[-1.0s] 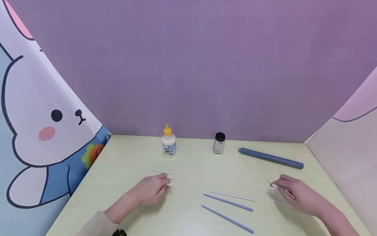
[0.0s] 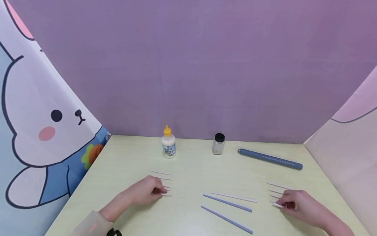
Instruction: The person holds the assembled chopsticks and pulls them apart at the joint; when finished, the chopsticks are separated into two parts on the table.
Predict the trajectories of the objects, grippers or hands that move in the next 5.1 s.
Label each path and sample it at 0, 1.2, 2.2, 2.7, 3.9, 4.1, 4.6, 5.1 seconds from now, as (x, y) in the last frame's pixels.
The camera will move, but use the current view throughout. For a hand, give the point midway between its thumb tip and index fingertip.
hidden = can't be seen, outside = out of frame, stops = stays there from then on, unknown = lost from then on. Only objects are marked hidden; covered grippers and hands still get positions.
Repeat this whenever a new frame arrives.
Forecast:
white chopstick tip half: (221, 195) (221, 195) (219, 183) (217, 186) stops
white chopstick handle half: (245, 199) (243, 198) (234, 184) (228, 187) stops
left hand: (163, 196) (214, 186) (218, 186) (215, 189) stops
right hand: (278, 208) (242, 197) (229, 186) (224, 190) stops

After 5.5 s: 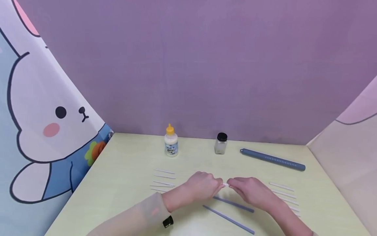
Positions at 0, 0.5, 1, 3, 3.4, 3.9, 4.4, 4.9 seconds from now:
white chopstick tip half: (221, 185) (221, 187) (221, 187) (210, 183) (175, 181) (164, 192) (165, 197) (167, 190)
white chopstick handle half: (231, 186) (230, 188) (230, 187) (248, 179) (280, 188) (288, 206) (288, 218) (286, 215)
left hand: (218, 188) (216, 189) (216, 189) (205, 186) (172, 184) (164, 196) (165, 200) (167, 191)
right hand: (229, 189) (227, 191) (228, 190) (244, 184) (276, 191) (283, 204) (286, 220) (283, 217)

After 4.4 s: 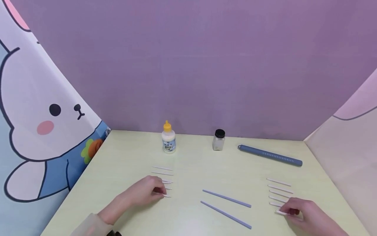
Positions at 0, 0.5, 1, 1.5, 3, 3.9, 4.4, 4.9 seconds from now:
blue chopstick tip half: (215, 194) (215, 194) (215, 194) (216, 195) (191, 189) (161, 197) (160, 194) (152, 195)
blue chopstick handle half: (239, 203) (239, 203) (239, 203) (238, 202) (237, 188) (281, 211) (282, 214) (286, 215)
left hand: (163, 197) (165, 188) (201, 188) (213, 195) (188, 192) (161, 196) (162, 194) (195, 194)
right hand: (283, 216) (280, 212) (265, 195) (235, 203) (230, 191) (274, 211) (275, 215) (249, 202)

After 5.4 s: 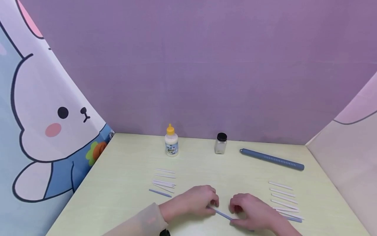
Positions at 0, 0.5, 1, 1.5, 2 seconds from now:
blue chopstick tip half: (216, 210) (214, 204) (211, 187) (210, 188) (197, 190)
blue chopstick handle half: (239, 223) (230, 206) (226, 189) (226, 189) (242, 190)
left hand: (214, 210) (213, 204) (211, 190) (211, 191) (197, 192)
right hand: (230, 217) (226, 205) (220, 191) (221, 192) (235, 192)

